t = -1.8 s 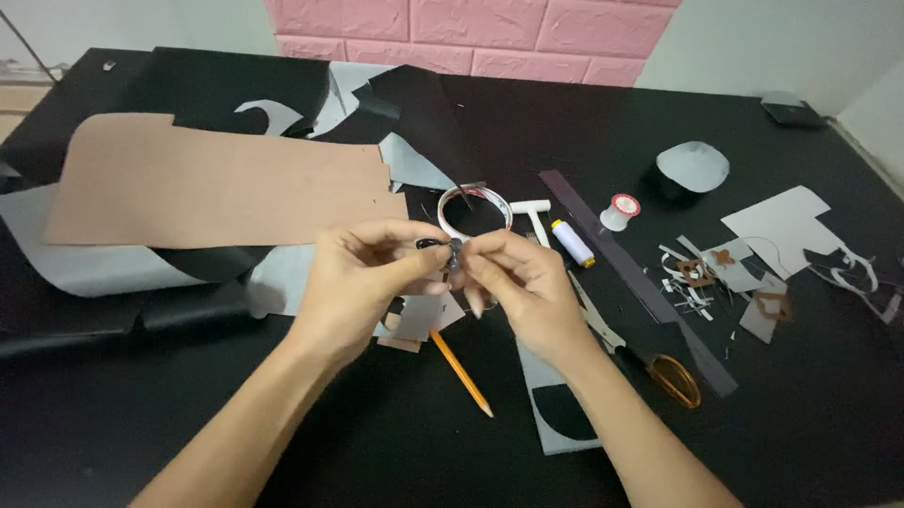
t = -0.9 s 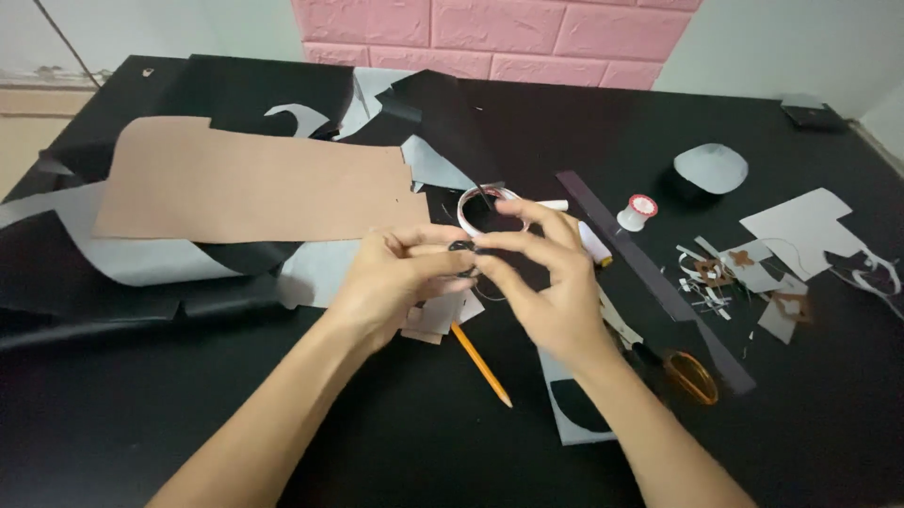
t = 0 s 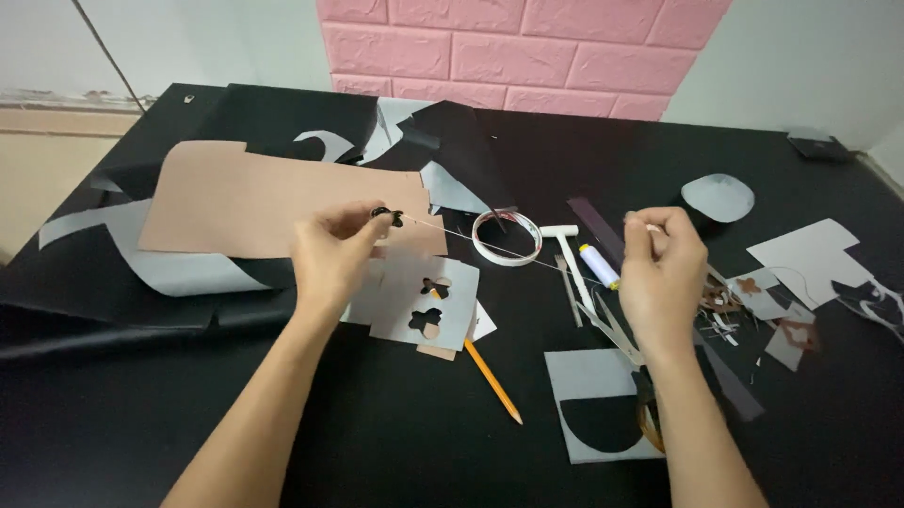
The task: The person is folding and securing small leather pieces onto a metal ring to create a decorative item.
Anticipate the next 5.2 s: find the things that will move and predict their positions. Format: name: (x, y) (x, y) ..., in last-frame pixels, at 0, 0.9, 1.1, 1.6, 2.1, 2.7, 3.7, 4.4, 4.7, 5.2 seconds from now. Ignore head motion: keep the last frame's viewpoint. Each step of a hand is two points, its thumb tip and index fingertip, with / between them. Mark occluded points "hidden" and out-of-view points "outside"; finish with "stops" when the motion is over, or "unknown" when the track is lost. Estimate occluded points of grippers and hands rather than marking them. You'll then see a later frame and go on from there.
small black stitched leather flower piece: (387, 217) (477, 263) (483, 264) (482, 263) (480, 265) (481, 266) (515, 271) (499, 269) (496, 267) (493, 265)
sewing needle with white thread: (626, 226) (494, 279) (503, 272) (503, 271) (501, 270) (500, 272) (536, 260) (514, 264) stops
left hand: (391, 218)/(378, 204) (488, 269)/(479, 252) (489, 268)/(484, 247) (492, 269)/(486, 249) (492, 269)/(489, 251) (487, 272)/(490, 258) (486, 264)/(487, 221) (496, 271)/(495, 249) (488, 264)/(483, 260) (452, 215)/(477, 212)
right hand: (638, 221)/(629, 220) (503, 293)/(494, 293) (517, 288)/(505, 284) (516, 287)/(503, 285) (515, 287)/(503, 287) (516, 289)/(502, 285) (539, 269)/(533, 261) (520, 272)/(502, 265) (520, 268)/(500, 272) (524, 265)/(506, 269)

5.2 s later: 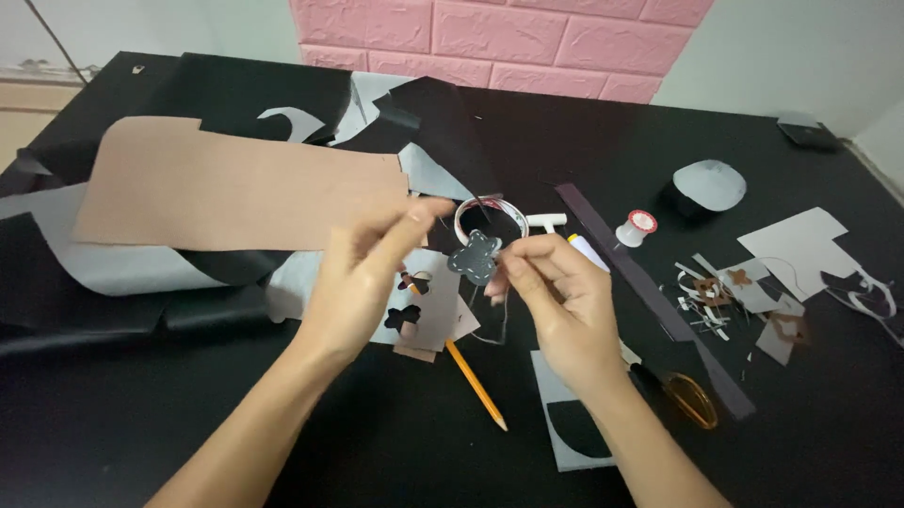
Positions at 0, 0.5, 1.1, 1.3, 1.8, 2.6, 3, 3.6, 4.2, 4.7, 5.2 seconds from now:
small black stitched leather flower piece: (476, 258) (459, 252) (471, 257) (476, 268) (399, 214) (385, 209) (449, 250) (464, 262) stops
sewing needle with white thread: (499, 257) (488, 258) (492, 258) (493, 258) (538, 241) (545, 240) (495, 259) stops
left hand: (428, 204)/(458, 199) (460, 248)/(474, 239) (479, 262)/(480, 247) (486, 275)/(490, 258) (412, 217)/(405, 206) (395, 209)/(384, 197) (458, 249)/(454, 233) (473, 263)/(470, 245) (476, 263)/(476, 237) stops
right hand: (510, 259)/(490, 263) (497, 266)/(480, 270) (487, 269)/(492, 240) (499, 265)/(494, 274) (556, 242)/(541, 235) (560, 248)/(542, 237) (506, 269)/(495, 266) (503, 277)/(488, 267) stops

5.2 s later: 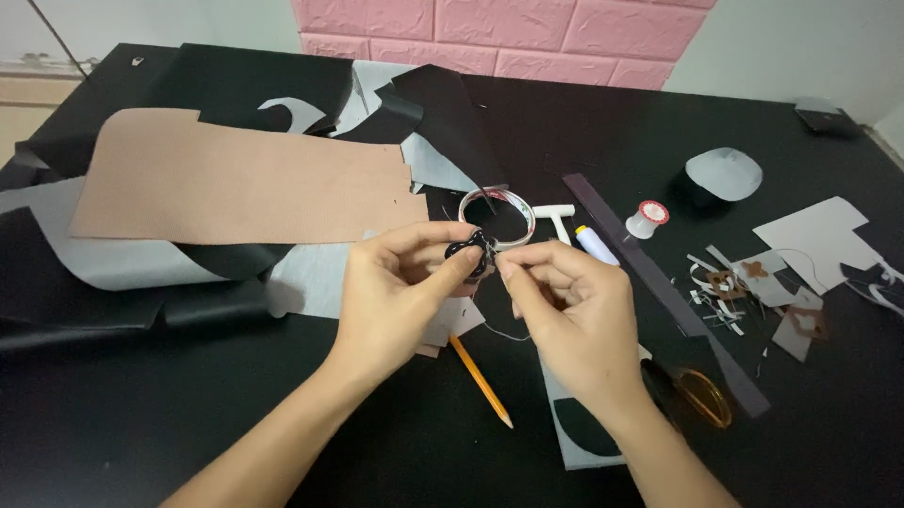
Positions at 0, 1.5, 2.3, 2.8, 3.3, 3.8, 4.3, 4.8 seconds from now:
small black stitched leather flower piece: (472, 255) (496, 266) (489, 262) (491, 265) (483, 274) (500, 280) stops
sewing needle with white thread: (494, 254) (515, 265) (502, 263) (500, 262) (499, 277) (514, 285) stops
left hand: (480, 258)/(481, 230) (452, 277)/(485, 271) (478, 257)/(472, 251) (480, 261)/(478, 251) (459, 291)/(484, 286) (463, 281)/(481, 292) (462, 286)/(482, 294) (451, 277)/(477, 292)
right hand: (508, 273)/(493, 260) (521, 278)/(508, 277) (514, 280)/(507, 284) (512, 279)/(500, 283) (511, 285)/(497, 285) (524, 287)/(511, 283) (518, 291)/(509, 290) (515, 294)/(507, 290)

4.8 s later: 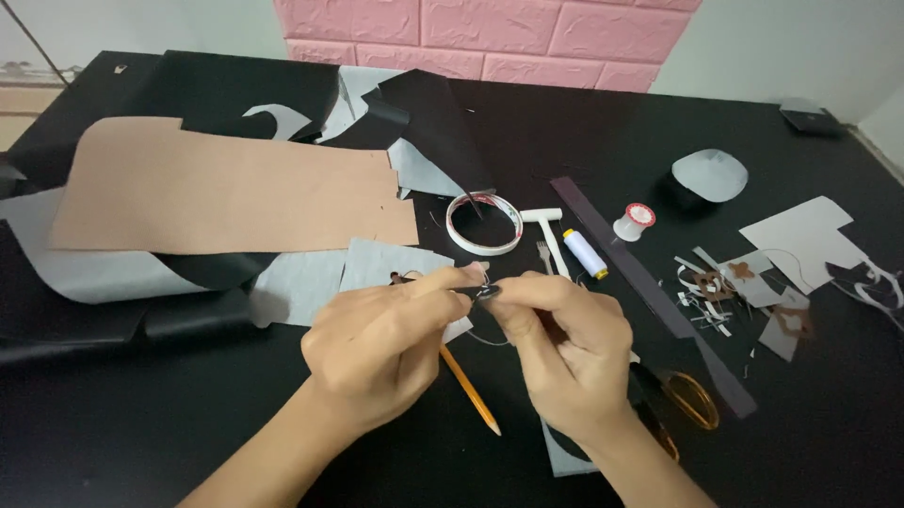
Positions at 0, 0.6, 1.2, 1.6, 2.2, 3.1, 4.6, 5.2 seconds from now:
small black stitched leather flower piece: (482, 291) (482, 290) (464, 286) (464, 288) (459, 267) (458, 271) (476, 263) (478, 267)
sewing needle with white thread: (490, 296) (487, 297) (478, 295) (480, 295) (472, 265) (470, 278) (476, 276) (479, 278)
left hand: (432, 287)/(457, 302) (444, 291)/(458, 299) (448, 306)/(451, 260) (448, 302)/(453, 296) (447, 260)/(447, 245) (449, 294)/(449, 286) (459, 277)/(459, 261) (463, 283)/(458, 265)
right hand: (497, 303)/(489, 299) (499, 304)/(485, 302) (488, 308)/(476, 299) (491, 302)/(482, 302) (492, 286)/(470, 285) (479, 297)/(462, 282) (491, 299)/(467, 279) (496, 301)/(478, 286)

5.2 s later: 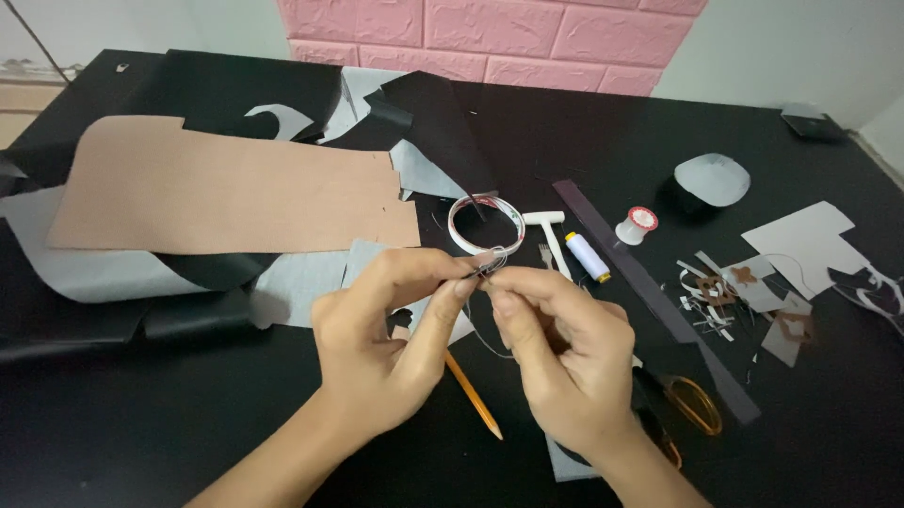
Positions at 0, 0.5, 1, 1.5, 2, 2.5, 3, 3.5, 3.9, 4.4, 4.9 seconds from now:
left hand: (467, 283)/(463, 264) (468, 277)/(463, 265) (464, 279)/(470, 262) (471, 300)/(467, 293) (475, 304)/(475, 296) (473, 305)/(476, 296) (464, 305)/(483, 288) (473, 274)/(483, 236) (474, 278)/(478, 239) (473, 280)/(475, 248) (469, 280)/(476, 247)
right hand: (501, 301)/(482, 286) (503, 299)/(483, 286) (500, 295)/(480, 277) (493, 311)/(472, 306) (494, 314)/(482, 306) (498, 314)/(488, 315) (501, 308)/(486, 309) (499, 294)/(481, 270) (498, 290)/(481, 279) stops

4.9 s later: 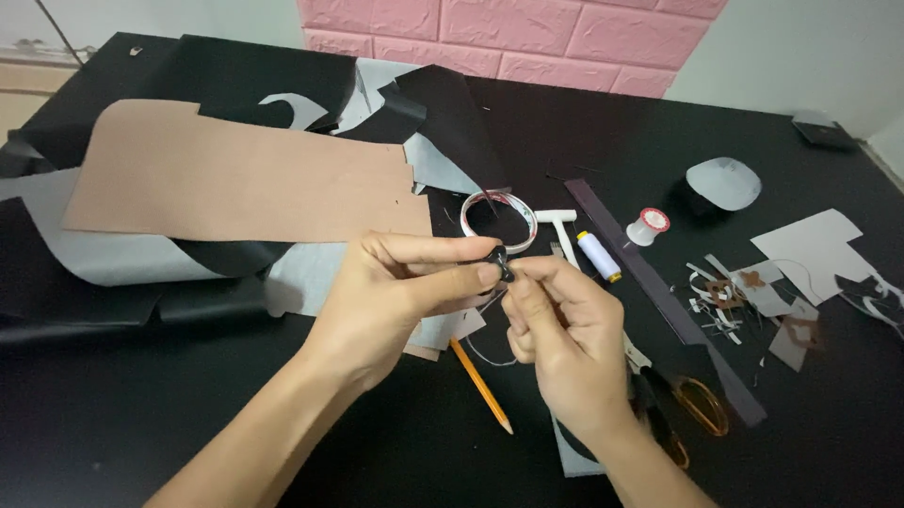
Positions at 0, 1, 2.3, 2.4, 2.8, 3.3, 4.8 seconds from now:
small black stitched leather flower piece: (496, 265) (489, 278) (479, 268) (479, 269) (488, 267) (489, 262) (511, 292)
left hand: (491, 275)/(497, 243) (485, 270)/(497, 249) (475, 255)/(480, 238) (476, 256)/(479, 242) (475, 235)/(481, 275) (485, 274)/(493, 256) (511, 295)/(509, 276)
right hand: (515, 286)/(496, 278) (506, 292)/(488, 298) (499, 282)/(484, 285) (502, 284)/(487, 287) (511, 275)/(491, 264) (509, 268)/(497, 248) (511, 257)/(508, 257)

